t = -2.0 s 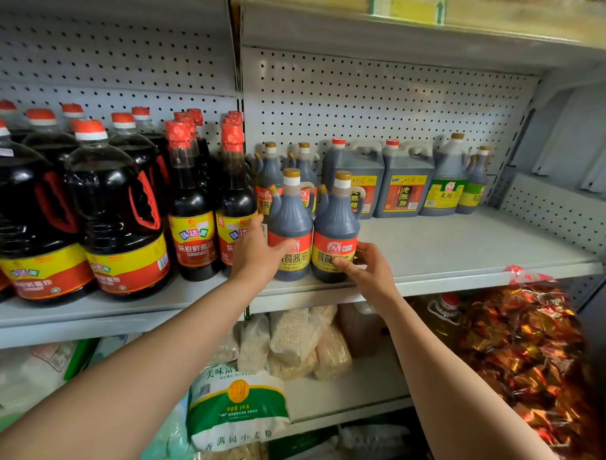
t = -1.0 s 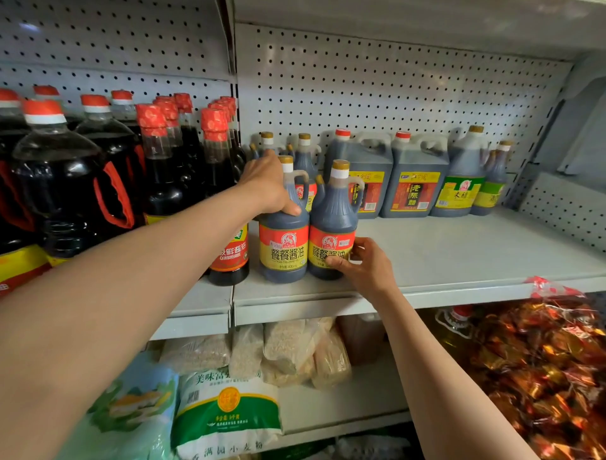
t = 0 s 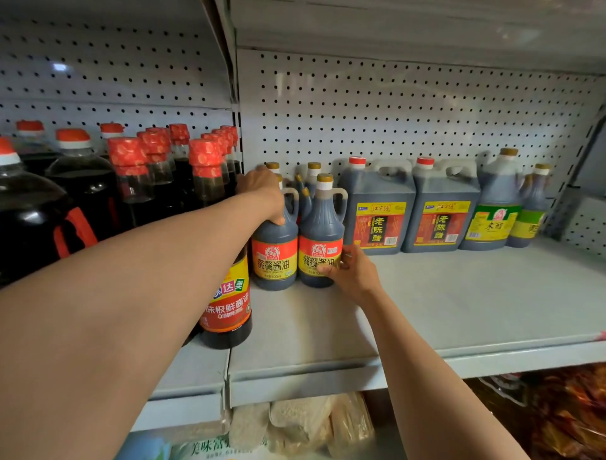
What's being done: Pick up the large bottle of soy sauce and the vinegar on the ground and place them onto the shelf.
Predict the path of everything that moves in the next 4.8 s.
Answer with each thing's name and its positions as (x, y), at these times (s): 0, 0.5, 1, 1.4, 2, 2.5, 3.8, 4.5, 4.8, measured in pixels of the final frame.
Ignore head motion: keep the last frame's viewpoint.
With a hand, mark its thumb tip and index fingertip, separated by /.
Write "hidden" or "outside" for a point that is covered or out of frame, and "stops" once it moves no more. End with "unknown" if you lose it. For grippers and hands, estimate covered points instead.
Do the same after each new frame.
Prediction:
left hand: (286, 222)/(256, 179) (282, 218)/(256, 179) (270, 196)/(257, 174) (267, 197)/(256, 161) (355, 256)/(318, 211) outside outside outside outside
right hand: (316, 267)/(335, 252) (313, 260)/(328, 247) (313, 260)/(330, 247) (314, 261)/(331, 248) (425, 293)/(447, 267) outside outside outside outside

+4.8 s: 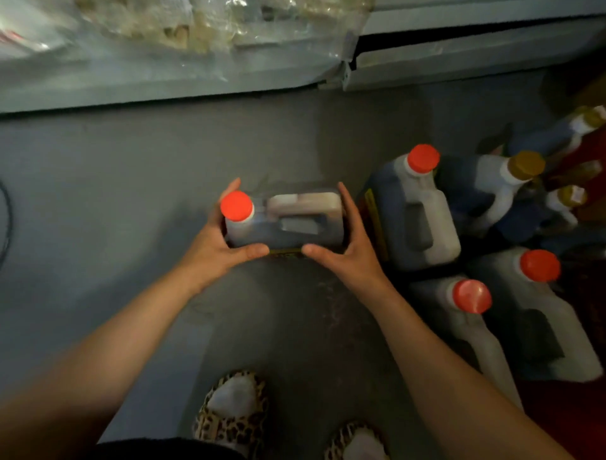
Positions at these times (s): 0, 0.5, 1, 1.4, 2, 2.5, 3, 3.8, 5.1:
large red-capped vinegar jug: (286, 223) (283, 221) (271, 234) (264, 364) hidden hidden hidden hidden hidden
left hand: (264, 253)/(240, 185) (259, 256)/(243, 206) (247, 235)/(238, 225) (195, 279)/(219, 293) unknown
right hand: (302, 251)/(335, 195) (303, 246)/(333, 195) (290, 225)/(302, 208) (327, 301)/(329, 296) unknown

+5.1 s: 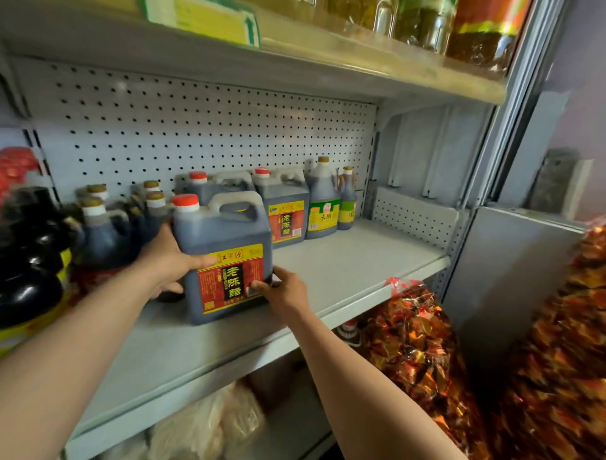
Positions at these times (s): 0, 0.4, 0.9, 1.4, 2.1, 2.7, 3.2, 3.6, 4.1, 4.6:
left hand: (219, 260)/(192, 227) (215, 274)/(167, 256) (259, 433)/(209, 396) outside unknown
right hand: (251, 282)/(261, 270) (279, 293)/(302, 280) (359, 412)/(375, 354) outside unknown

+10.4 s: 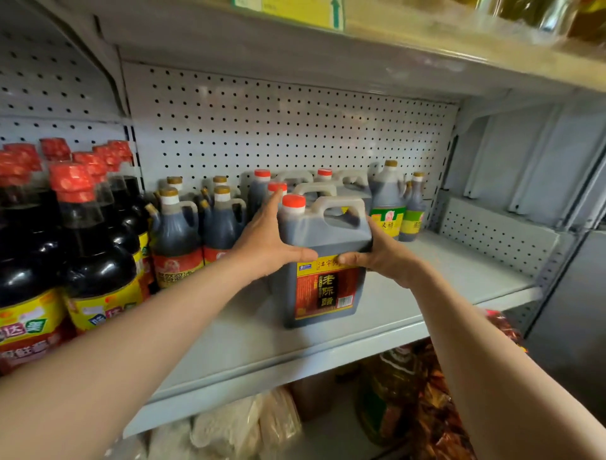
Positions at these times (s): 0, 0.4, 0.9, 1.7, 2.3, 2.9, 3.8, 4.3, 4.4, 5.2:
large red-capped vinegar jug: (324, 263) (324, 261) (319, 256) (316, 251) (316, 252) (315, 241) stops
left hand: (319, 258)/(280, 190) (312, 263)/(282, 209) (310, 256)/(279, 203) (307, 250)/(278, 199) (309, 257)/(267, 206) outside/(262, 443) outside outside outside outside
right hand: (340, 262)/(343, 217) (341, 276)/(345, 238) (334, 266)/(342, 239) (329, 260)/(339, 236) (354, 282)/(378, 266) outside/(410, 411) outside outside outside outside

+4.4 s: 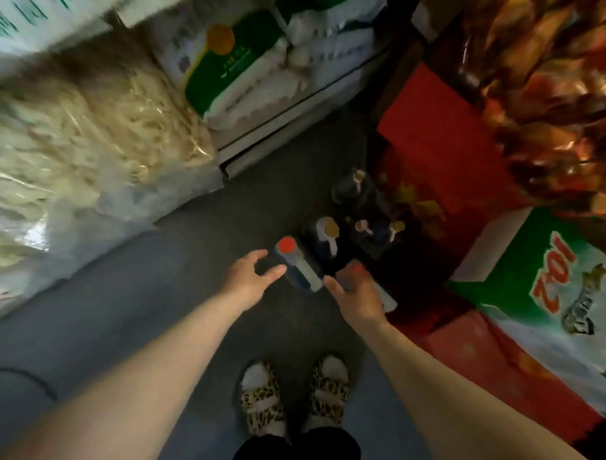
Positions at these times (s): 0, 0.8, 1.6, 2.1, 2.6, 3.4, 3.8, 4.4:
large red-capped vinegar jug: (297, 266) (289, 284) (292, 315) (298, 371) hidden hidden hidden hidden
left hand: (283, 267)/(266, 251) (274, 299)/(260, 272) (285, 305)/(276, 295) (275, 313)/(262, 328) unknown
right hand: (325, 276)/(334, 279) (303, 296)/(306, 283) (306, 294)/(310, 290) (315, 291)/(329, 290) unknown

